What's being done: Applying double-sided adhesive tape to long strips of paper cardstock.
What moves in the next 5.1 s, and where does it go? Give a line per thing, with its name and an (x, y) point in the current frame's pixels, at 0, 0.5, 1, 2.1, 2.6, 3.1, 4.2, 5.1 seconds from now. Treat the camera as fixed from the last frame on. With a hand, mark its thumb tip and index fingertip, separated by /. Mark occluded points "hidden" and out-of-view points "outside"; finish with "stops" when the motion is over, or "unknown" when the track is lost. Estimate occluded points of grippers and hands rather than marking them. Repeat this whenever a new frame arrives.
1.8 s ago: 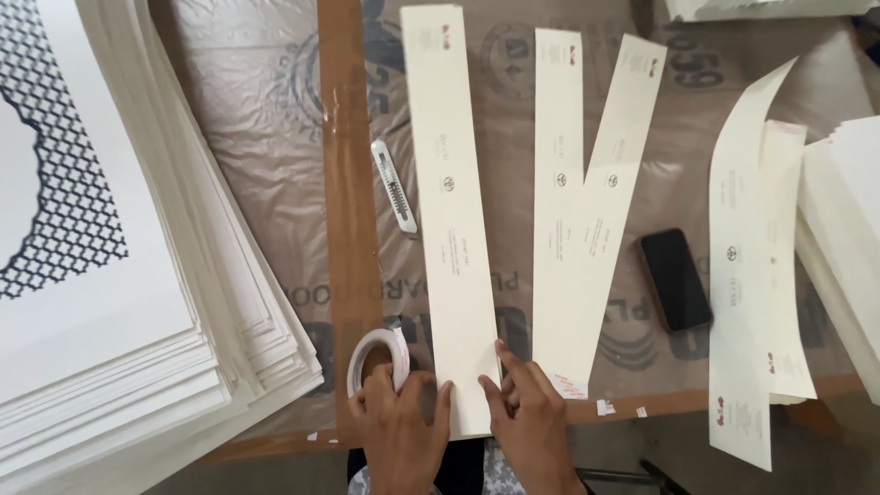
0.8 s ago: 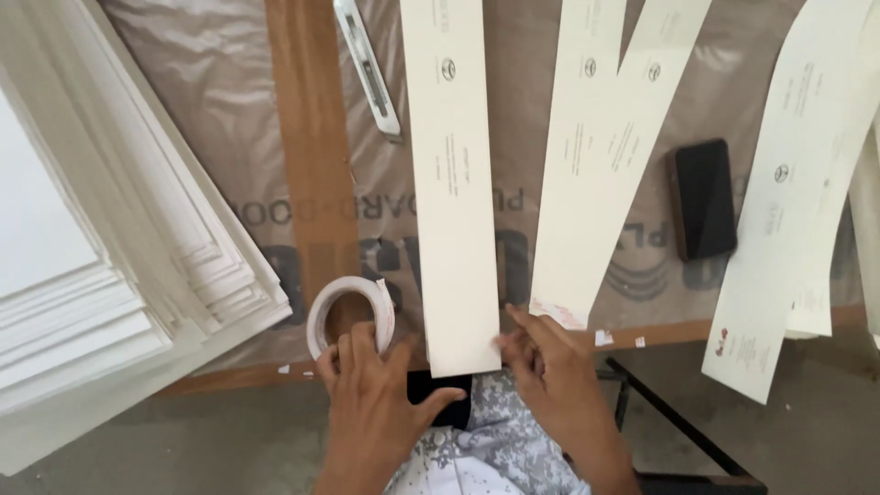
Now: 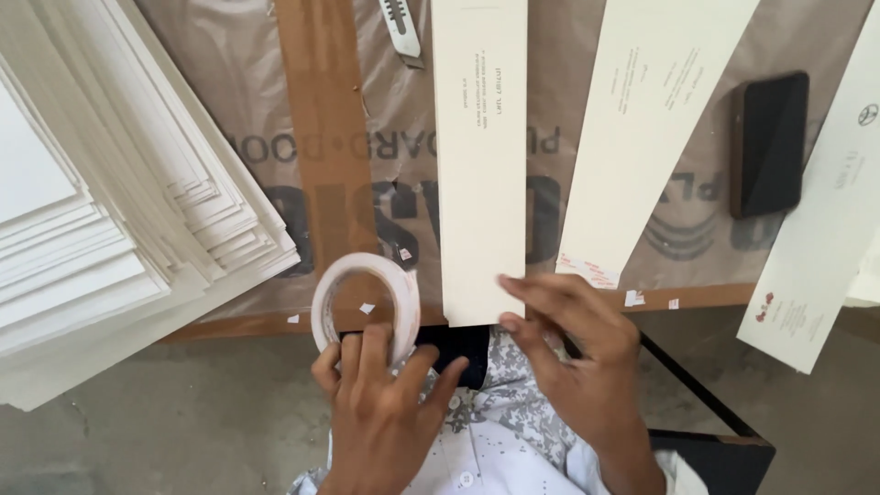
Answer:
roll of double-sided tape: (366, 308) (384, 326) (424, 344) (385, 315) (386, 312) (386, 313) (380, 353) (356, 273)
cream printed cardstock strip: (480, 48) (480, 48) (480, 48) (480, 48) (486, 215) (486, 220) (485, 202) (484, 46)
left hand: (457, 369)/(431, 352) (462, 382)/(433, 390) (462, 409)/(431, 402) (453, 318)/(429, 312) (455, 318)/(432, 311) (454, 316)/(431, 311) (433, 355)/(411, 339) (401, 276)/(370, 238)
right hand: (500, 318)/(504, 276) (451, 310)/(448, 291) (480, 320)/(487, 319) (528, 311)/(529, 304) (525, 310)/(530, 300) (524, 308)/(547, 314) (490, 336)/(458, 299) (525, 287)/(532, 290)

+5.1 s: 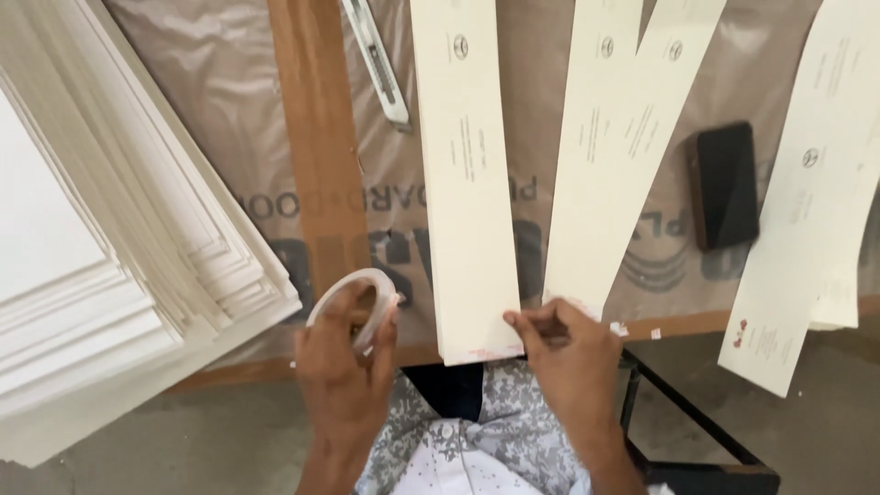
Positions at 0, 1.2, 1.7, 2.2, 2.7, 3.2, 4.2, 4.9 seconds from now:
roll of double-sided tape: (352, 313) (366, 291) (359, 295) (368, 312) (379, 314) (401, 369) (381, 358) (379, 345)
cream printed cardstock strip: (463, 110) (473, 123) (596, 125) (564, 237) stops
cream printed cardstock strip: hidden hidden (462, 131) (458, 118) (454, 108) (453, 117) (453, 117) (472, 252)
left hand: (394, 316)/(364, 281) (452, 331)/(426, 306) (452, 332)/(427, 306) (468, 380)/(427, 331) (446, 365)/(428, 340) (468, 413)/(447, 394) (441, 359)/(423, 345) (441, 350)/(422, 339)
right hand: (512, 322)/(519, 325) (520, 330)/(536, 318) (608, 315)/(614, 309) (491, 371)/(529, 297) (475, 365)/(510, 307) (455, 382)/(453, 324) (522, 344)/(525, 336) (519, 338)/(522, 332)

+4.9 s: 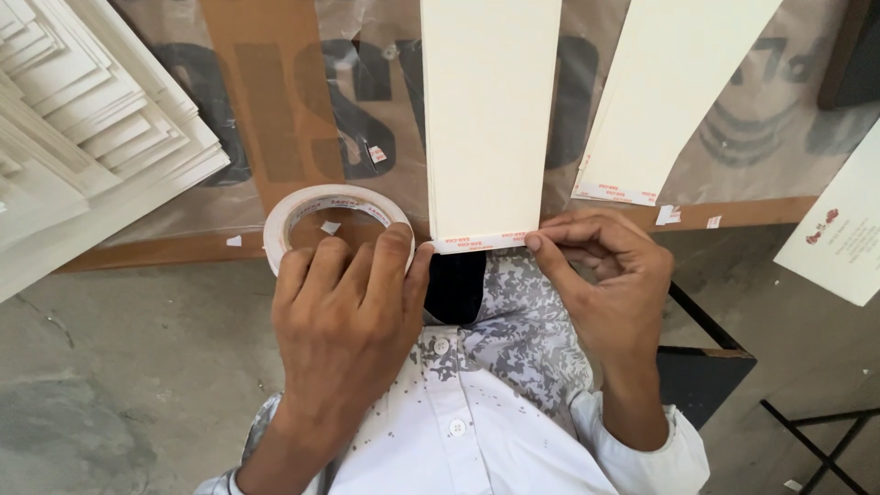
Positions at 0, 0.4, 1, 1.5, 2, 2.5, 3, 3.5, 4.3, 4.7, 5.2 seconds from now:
roll of double-sided tape: (338, 239) (338, 237) (339, 235) (346, 233) (278, 277) (286, 126) (288, 87) (278, 87) stops
cream printed cardstock strip: (488, 96) (490, 103) (490, 107) (492, 108) (490, 48) outside outside outside outside outside outside
left hand: (427, 251)/(400, 234) (428, 251)/(400, 235) (424, 250)/(400, 240) (429, 252)/(408, 242) (349, 292)/(303, 286) (357, 125)/(311, 87) (410, 153)/(372, 106) (453, 196)/(432, 158) (539, 215)/(508, 156) (484, 258)/(389, 141) (417, 251)/(414, 222)
right hand: (535, 238)/(541, 229) (533, 236)/(542, 236) (513, 260)/(497, 234) (484, 267)/(448, 235) (498, 253)/(547, 200) (493, 219)/(536, 195) (477, 240)/(554, 172) (505, 226)/(544, 167) (682, 173)/(716, 160) (592, 190)/(656, 136) (485, 256)/(520, 207)

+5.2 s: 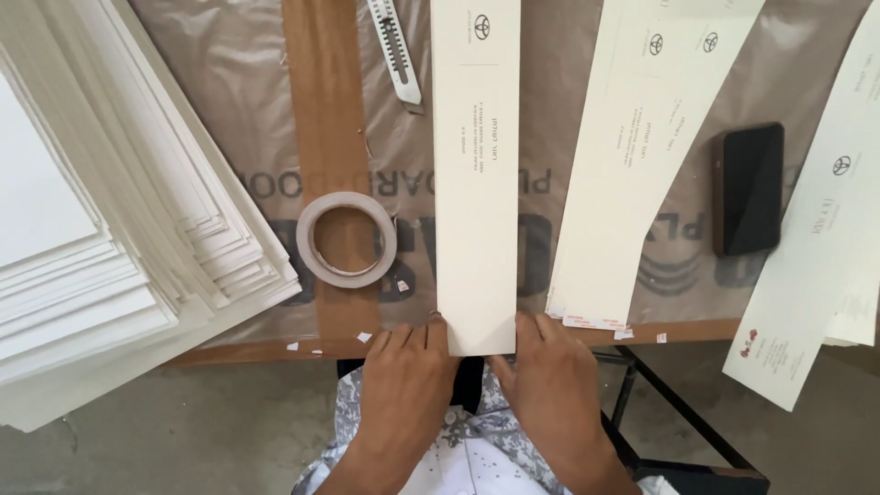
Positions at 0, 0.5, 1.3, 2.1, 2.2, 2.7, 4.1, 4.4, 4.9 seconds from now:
roll of double-sided tape: (346, 239) (351, 243) (380, 300) (380, 323) (380, 322) (379, 320) (319, 384) (347, 278) (331, 244)
cream printed cardstock strip: (478, 91) (484, 100) (484, 100) (484, 100) (484, 100) (486, 215) (478, 190) (508, 112) (477, 69)
left hand: (439, 357)/(437, 335) (364, 299)/(354, 276) (408, 363)/(401, 335) (435, 353)/(416, 340) (435, 353)/(416, 339) (435, 351)/(415, 339) (382, 399)/(349, 404) (408, 295)/(382, 292) (490, 369)/(431, 301)
right hand: (490, 361)/(514, 324) (556, 335)/(569, 293) (507, 344)/(512, 334) (519, 344)/(520, 334) (518, 342)/(519, 332) (515, 337)/(529, 343) (476, 363)/(487, 324) (487, 342)/(568, 278) (474, 359)/(533, 298)

